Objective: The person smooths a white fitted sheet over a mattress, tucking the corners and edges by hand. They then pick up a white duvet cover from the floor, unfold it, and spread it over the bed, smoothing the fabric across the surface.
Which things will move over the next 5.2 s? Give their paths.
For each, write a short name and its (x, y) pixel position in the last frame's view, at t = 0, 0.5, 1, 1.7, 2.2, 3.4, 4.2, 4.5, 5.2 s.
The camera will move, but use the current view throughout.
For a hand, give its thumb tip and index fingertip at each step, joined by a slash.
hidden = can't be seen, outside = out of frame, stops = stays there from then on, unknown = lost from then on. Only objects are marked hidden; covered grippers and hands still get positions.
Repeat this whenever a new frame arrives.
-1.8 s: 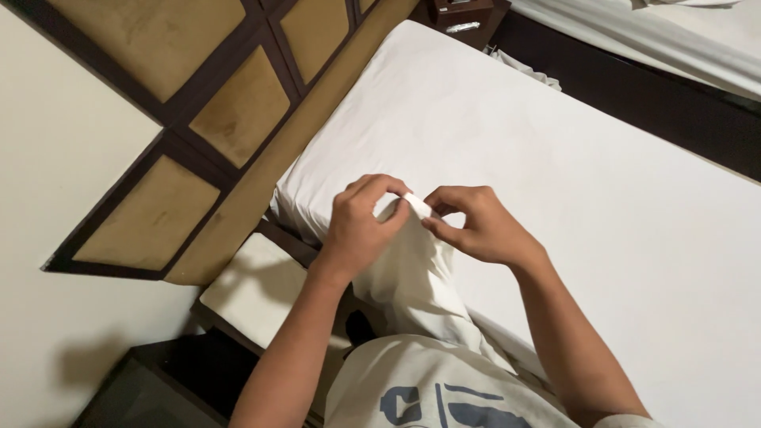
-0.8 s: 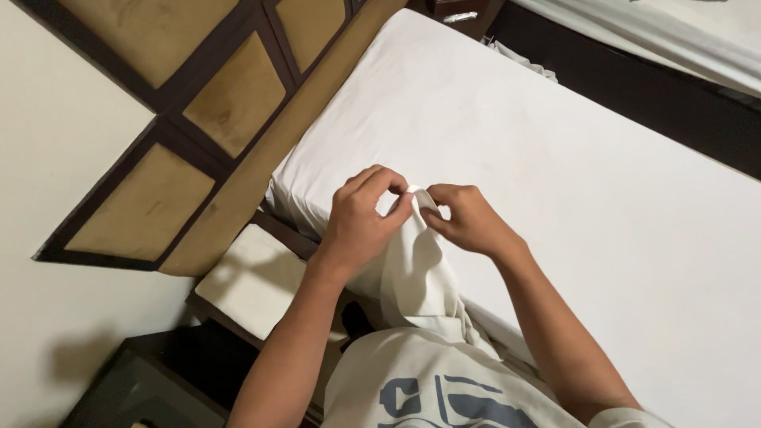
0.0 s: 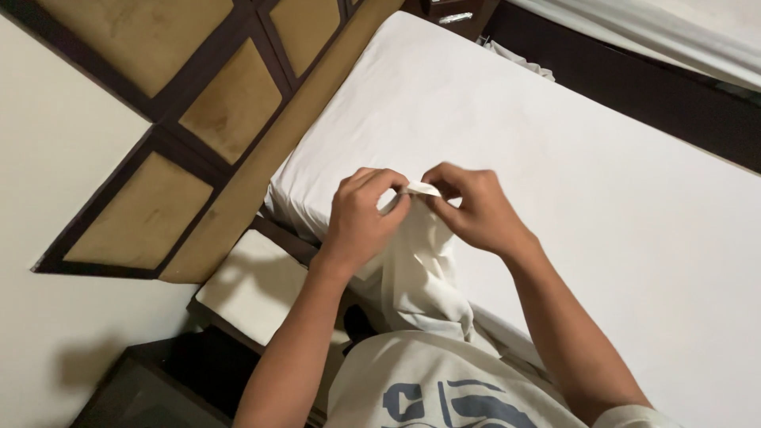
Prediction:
off-white duvet cover: (419, 267) (414, 236) (413, 257) (417, 270) (404, 252) (446, 244) (512, 230) (489, 188) (433, 173)
left hand: (407, 196)/(403, 187) (365, 177)/(355, 163) (394, 177)/(387, 171) (413, 218)/(407, 208) (344, 180)/(340, 176) (421, 200)/(412, 192) (459, 206)/(453, 195) (422, 148)/(414, 143) (394, 152)/(389, 135)
right hand: (434, 196)/(428, 185) (472, 168)/(473, 164) (433, 210)/(433, 204) (419, 216)/(420, 210) (463, 213)/(464, 201) (522, 179)/(514, 178) (641, 116)/(642, 123) (601, 88)/(605, 86) (486, 132)/(492, 110)

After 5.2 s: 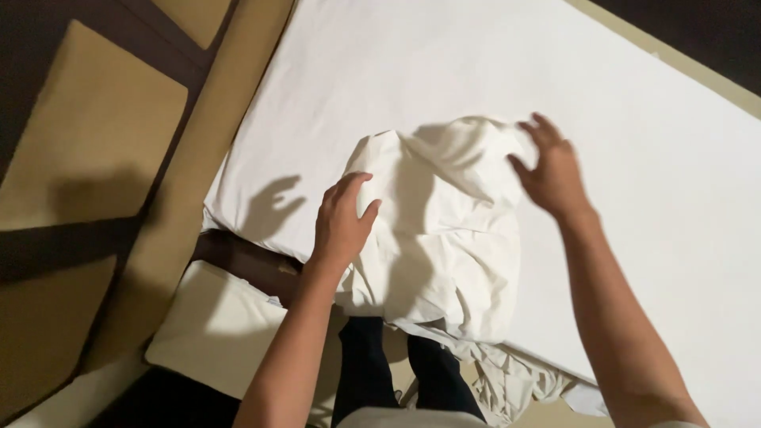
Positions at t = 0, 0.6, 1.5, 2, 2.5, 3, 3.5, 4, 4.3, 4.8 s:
off-white duvet cover: (438, 238) (432, 227) (431, 236) (428, 251) (427, 254) (433, 254) (433, 253) (429, 254) (431, 259) (424, 263)
left hand: (377, 203)/(368, 175) (353, 200)/(344, 185) (371, 204)/(360, 199) (348, 210)/(338, 199) (349, 232)/(341, 229) (359, 219)/(353, 209) (378, 230)/(371, 226) (359, 231)/(351, 219) (361, 244)/(348, 237) (326, 237)/(318, 232)
right hand: (510, 159)/(522, 124) (385, 176)/(365, 162) (379, 201)/(374, 191) (389, 196)/(382, 170) (425, 173)/(416, 165) (427, 188)/(413, 177) (412, 193)/(405, 188) (369, 226)/(353, 196) (380, 217)/(375, 212) (409, 208)/(409, 186)

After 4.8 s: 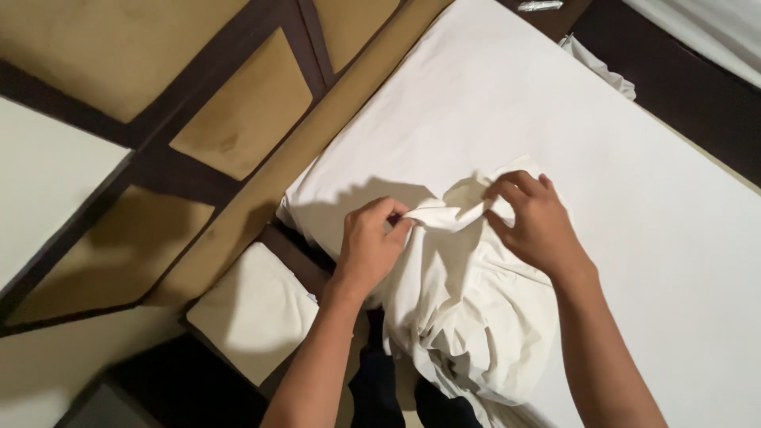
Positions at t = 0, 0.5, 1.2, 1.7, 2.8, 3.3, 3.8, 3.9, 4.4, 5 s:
off-white duvet cover: (471, 291) (471, 298) (443, 281) (464, 262) (464, 262) (463, 242) (458, 242) (458, 242) (481, 255) (534, 305)
left hand: (411, 218)/(406, 212) (445, 253)/(442, 231) (381, 204)/(367, 190) (522, 252)/(540, 221) (543, 290)/(567, 295) (527, 280)/(538, 282) (533, 289)/(540, 278) (540, 290)/(557, 286) (561, 313)/(568, 315) (645, 327)/(648, 323)
right hand: (485, 214)/(489, 195) (481, 223)/(475, 216) (502, 206)/(503, 183) (616, 266)/(637, 249) (546, 322)/(569, 319) (526, 320)/(536, 318) (532, 307)/(544, 304) (528, 308)/(536, 307) (548, 329)/(558, 329) (630, 333)/(633, 337)

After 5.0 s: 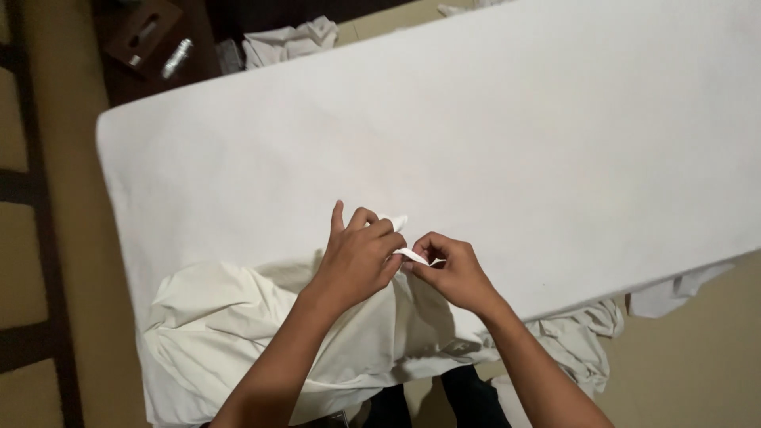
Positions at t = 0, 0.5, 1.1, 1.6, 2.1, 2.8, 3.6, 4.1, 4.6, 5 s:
off-white duvet cover: (327, 331) (299, 342) (290, 373) outside outside outside outside outside outside outside
left hand: (399, 259)/(399, 251) (300, 252)/(301, 230) (262, 271)/(254, 267) (307, 336)/(303, 321) (321, 397)/(309, 374) (386, 392)/(390, 370) (459, 379)/(459, 355) (394, 350)/(387, 330) (469, 364)/(461, 338) (460, 387)/(460, 357)
right hand: (407, 264)/(416, 260) (366, 252)/(382, 251) (351, 283)/(369, 291) (332, 348)/(347, 338) (384, 356)/(390, 355) (427, 365)/(417, 367) (478, 364)/(479, 352) (510, 334)/(509, 325) (498, 357)/(493, 342) (664, 302)/(646, 294)

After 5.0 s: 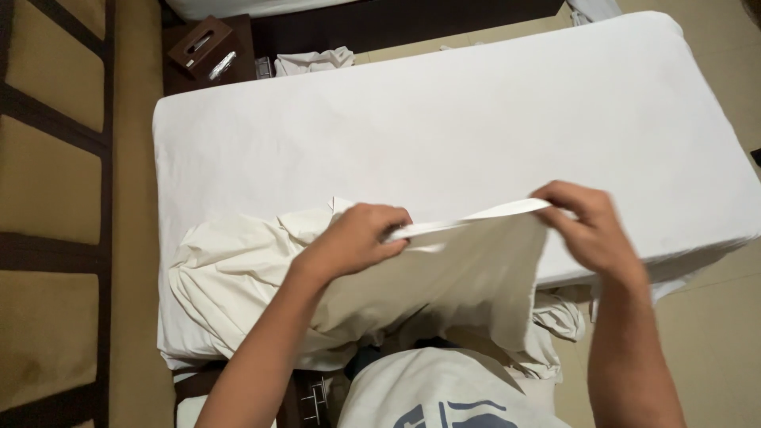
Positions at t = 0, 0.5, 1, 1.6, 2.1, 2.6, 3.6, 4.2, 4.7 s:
off-white duvet cover: (363, 291) (360, 287) (349, 299) (311, 288) (311, 288) (280, 275) (287, 260) (289, 263) (249, 230)
left hand: (404, 242)/(407, 229) (400, 232)/(399, 216) (362, 255)/(363, 245) (396, 249)/(397, 252) (431, 305)/(418, 302) (351, 274)/(350, 263) (313, 206)/(306, 200) (324, 207)/(320, 202) (254, 160)/(247, 158)
right hand: (538, 208)/(531, 208) (465, 232)/(464, 198) (440, 224)/(441, 215) (403, 268)/(391, 258) (373, 240)/(377, 248) (343, 143)/(340, 147) (345, 185)/(340, 177) (337, 185)/(338, 183) (266, 101)/(263, 96)

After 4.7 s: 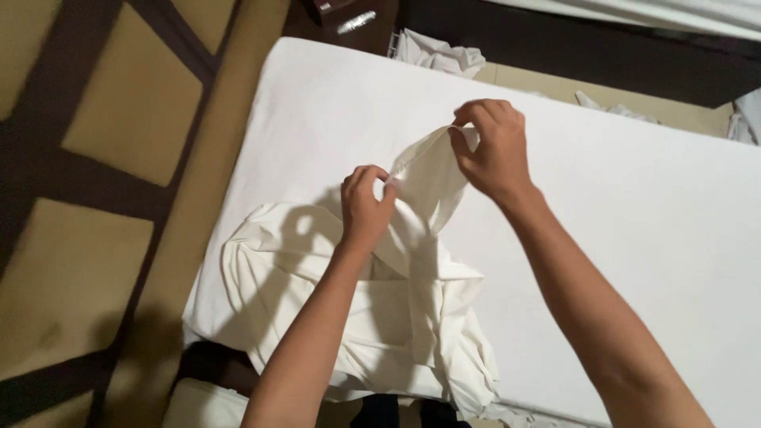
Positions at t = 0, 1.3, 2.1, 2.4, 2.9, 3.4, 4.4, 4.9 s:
off-white duvet cover: (375, 291) (174, 372) (226, 346) (291, 285) (342, 243) (360, 194) (354, 180) (358, 187)
left hand: (391, 183)/(385, 179) (258, 169)/(260, 166) (265, 175)/(241, 173) (298, 152)/(303, 139) (327, 122)/(316, 119) (346, 113)/(349, 103) (320, 103)/(312, 104) (321, 127)/(315, 128)
right hand: (456, 131)/(459, 126) (259, 92)/(225, 97) (260, 117)/(230, 93) (305, 79)/(281, 68) (339, 97)/(344, 94) (361, 58)/(349, 46) (347, 46)/(350, 44) (353, 86)/(352, 80)

